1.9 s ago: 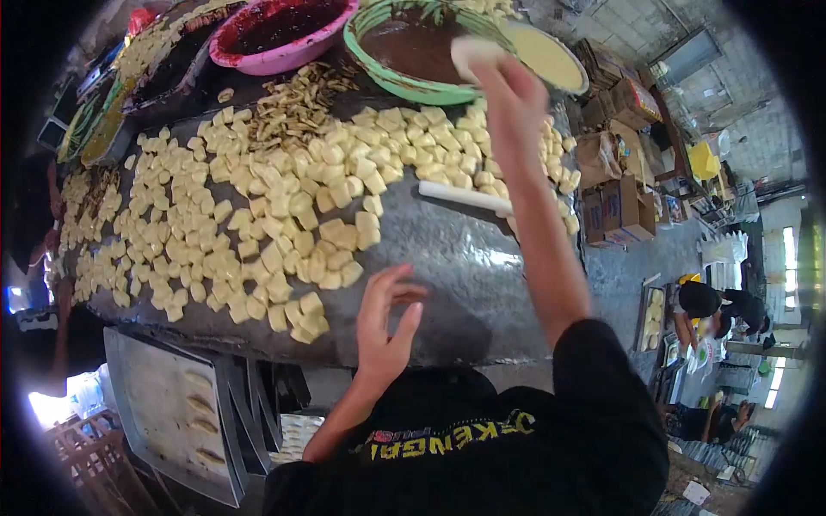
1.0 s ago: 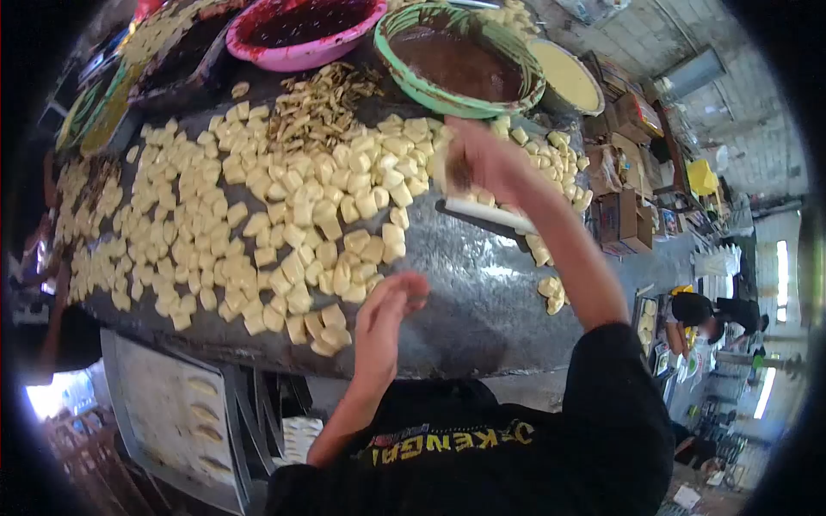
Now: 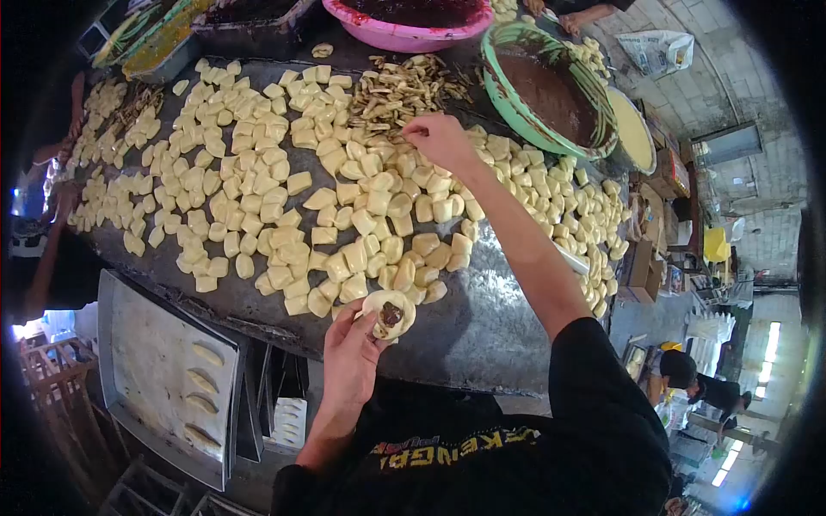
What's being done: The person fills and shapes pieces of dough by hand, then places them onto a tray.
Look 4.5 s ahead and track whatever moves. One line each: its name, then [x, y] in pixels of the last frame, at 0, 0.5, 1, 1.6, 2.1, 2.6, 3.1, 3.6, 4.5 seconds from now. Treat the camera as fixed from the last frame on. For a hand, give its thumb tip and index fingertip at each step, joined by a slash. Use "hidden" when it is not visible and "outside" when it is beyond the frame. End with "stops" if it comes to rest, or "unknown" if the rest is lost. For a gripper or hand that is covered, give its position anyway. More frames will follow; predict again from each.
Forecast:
pale dough piece: [388, 313] [372, 303] [377, 310] [445, 342] [526, 388] [505, 368] [502, 373] [519, 391] [503, 350]
brown banana slice: hidden hidden [392, 130] [504, 297] [551, 412] [520, 384] hidden hidden hidden
left hand: [365, 312]/[372, 299] [343, 303]/[352, 284] [350, 312]/[358, 292] [434, 354]/[441, 336] [533, 399]/[539, 389] [507, 374]/[514, 365] [521, 384]/[522, 374] [535, 405]/[535, 394] [480, 343]/[490, 323]
right hand: [411, 138]/[406, 133] [397, 136]/[397, 128] [401, 142]/[398, 132] [515, 302]/[511, 294] [553, 425]/[556, 426] [515, 408]/[525, 401] [524, 384]/[531, 367] [554, 403]/[549, 394] [534, 364]/[542, 344]

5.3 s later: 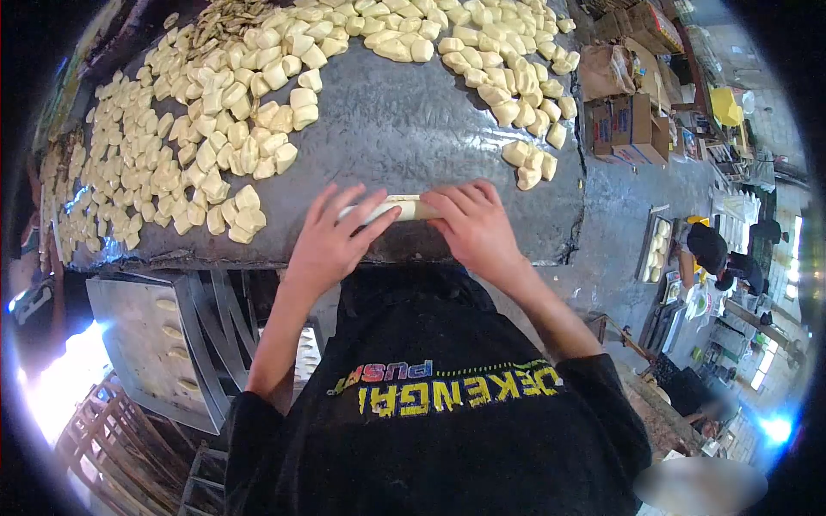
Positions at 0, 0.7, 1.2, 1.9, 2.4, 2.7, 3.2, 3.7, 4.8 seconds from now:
pale dough piece: [405, 214] [405, 214] [405, 214] [405, 214] [405, 214] [405, 214] [405, 214] [405, 214] [400, 176]
white rolling pin: [403, 206] [408, 178] [410, 166] [405, 196] [405, 225] [409, 220] [410, 219] [440, 156] [473, 102]
left hand: [365, 233]/[390, 205] [396, 153]/[373, 112] [379, 126]/[358, 83] [370, 218]/[373, 189] [375, 249]/[375, 216] [377, 241]/[380, 214] [378, 239]/[383, 214] [396, 259]/[397, 227] [343, 118]/[322, 88]
right hand: [438, 222]/[428, 199] [424, 155]/[437, 112] [453, 181]/[444, 161] [458, 221]/[441, 188] [464, 247]/[446, 219] [458, 237]/[448, 209] [460, 232]/[451, 208] [498, 198]/[493, 174] [438, 127]/[441, 102]

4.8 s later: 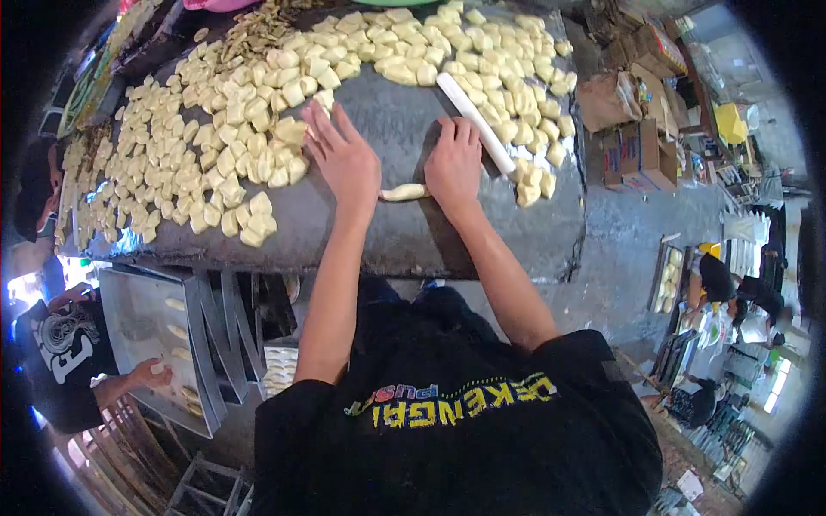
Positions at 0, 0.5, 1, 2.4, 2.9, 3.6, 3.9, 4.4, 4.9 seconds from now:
pale dough piece: [404, 192] [397, 175] [536, 233] stops
pale dough piece: hidden hidden hidden [430, 265] [494, 303] outside outside outside [325, 236]
left hand: [352, 134]/[334, 104] [322, 191]/[303, 167] [377, 267]/[366, 241] [429, 272]/[424, 255] [530, 306]/[527, 283] [255, 156]/[249, 132] [234, 174]/[236, 160] [269, 138]/[281, 127] [301, 227]/[314, 226]
right hand: [440, 145]/[442, 121] [409, 180]/[399, 158] [576, 258]/[583, 248] [440, 275]/[442, 255] [520, 301]/[506, 292] outside outside outside [341, 231]/[334, 232]

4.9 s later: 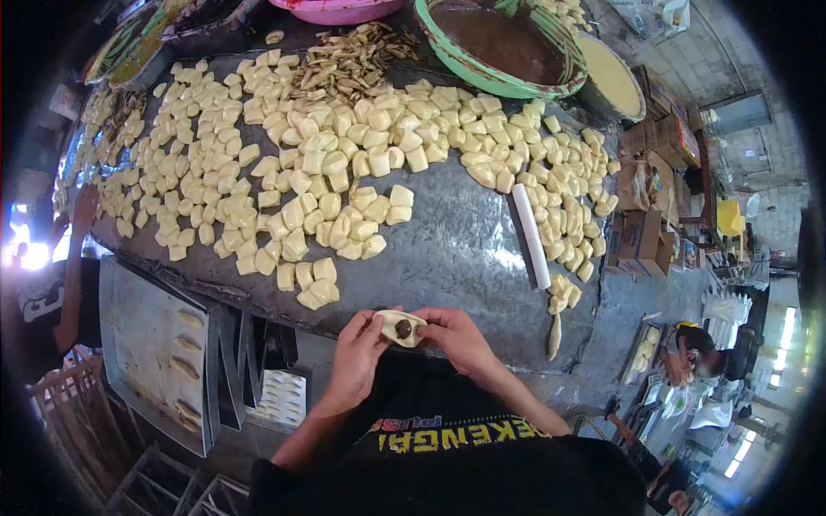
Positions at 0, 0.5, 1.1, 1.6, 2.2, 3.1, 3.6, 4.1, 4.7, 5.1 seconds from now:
pale dough piece: [401, 328] [330, 277] [353, 286] [443, 336] [460, 336] [458, 340] [450, 310] [448, 302] stops
white rolling pin: [532, 236] [532, 236] [532, 236] [532, 236] [532, 236] [532, 236] [532, 236] [532, 236] [499, 260] [446, 298]
brown banana slice: hidden [353, 182] [351, 215] [465, 360] hidden hidden hidden hidden hidden hidden
left hand: [382, 316]/[393, 317] [292, 273]/[307, 263] [319, 279]/[330, 273] [444, 352]/[448, 339] [483, 353]/[476, 333] [461, 350]/[467, 339] [443, 318]/[443, 311] [431, 320]/[434, 299] [421, 327]/[423, 302] [419, 309]/[434, 282]
right hand: [417, 326]/[405, 321] [359, 186]/[349, 178] [363, 224]/[357, 211] [480, 378]/[471, 377] [488, 356]/[490, 343] [492, 348]/[486, 336] [488, 325]/[486, 318] [475, 333]/[480, 308] [518, 310]/[525, 289] [474, 320]/[473, 292]

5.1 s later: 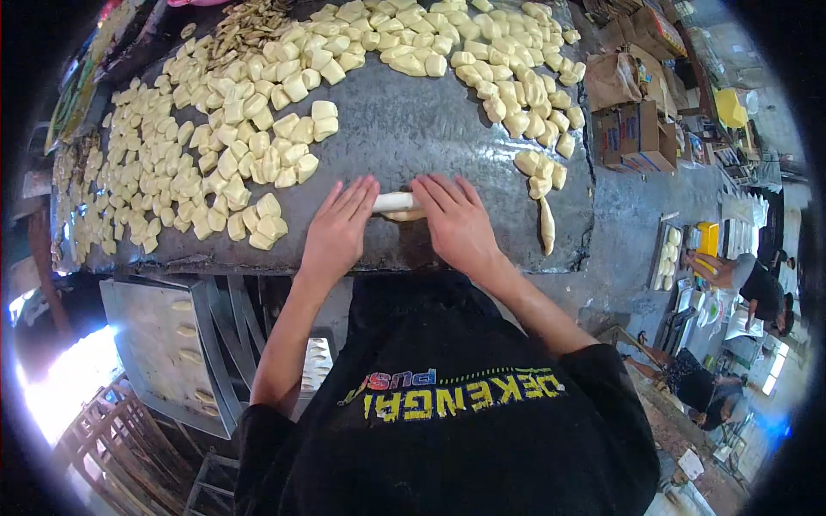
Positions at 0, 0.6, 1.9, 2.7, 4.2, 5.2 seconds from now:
pale dough piece: [405, 214] [405, 214] [405, 214] [405, 214] [405, 214] [576, 204]
white rolling pin: [398, 201] [403, 153] [403, 227] [416, 206] [460, 67] [460, 67]
left hand: [367, 218]/[375, 184] [385, 106]/[367, 65] [375, 245]/[374, 217] [381, 254]/[382, 223] [347, 81]/[332, 51] [381, 244]/[367, 212]
right hand: [432, 216]/[418, 182] [419, 111]/[432, 72] [454, 248]/[438, 220] [472, 238]/[462, 207] [443, 116]/[447, 103] [581, 208]/[584, 190]

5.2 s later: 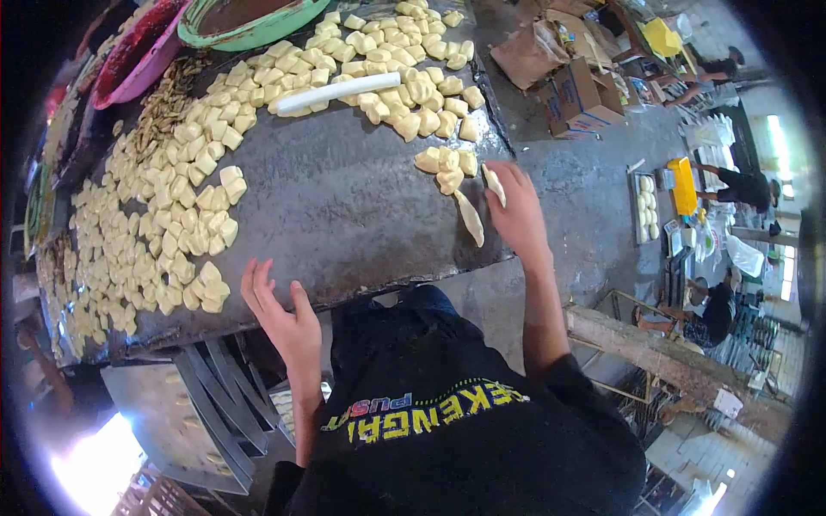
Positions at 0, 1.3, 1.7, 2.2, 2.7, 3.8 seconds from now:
pale dough piece: hidden [356, 217] [226, 9] [213, 22] [269, 230] [175, 281]
left hand: [292, 285]/[268, 260] [393, 229]/[365, 179] [209, 245]/[202, 219] [195, 248]/[194, 231] [242, 238]/[264, 221] [164, 288]/[171, 270]
right hand: [493, 187]/[490, 167] [451, 182]/[359, 201] [203, 12]/[229, 5] [191, 12]/[214, 15] [264, 188]/[265, 219] [208, 68]/[214, 62]

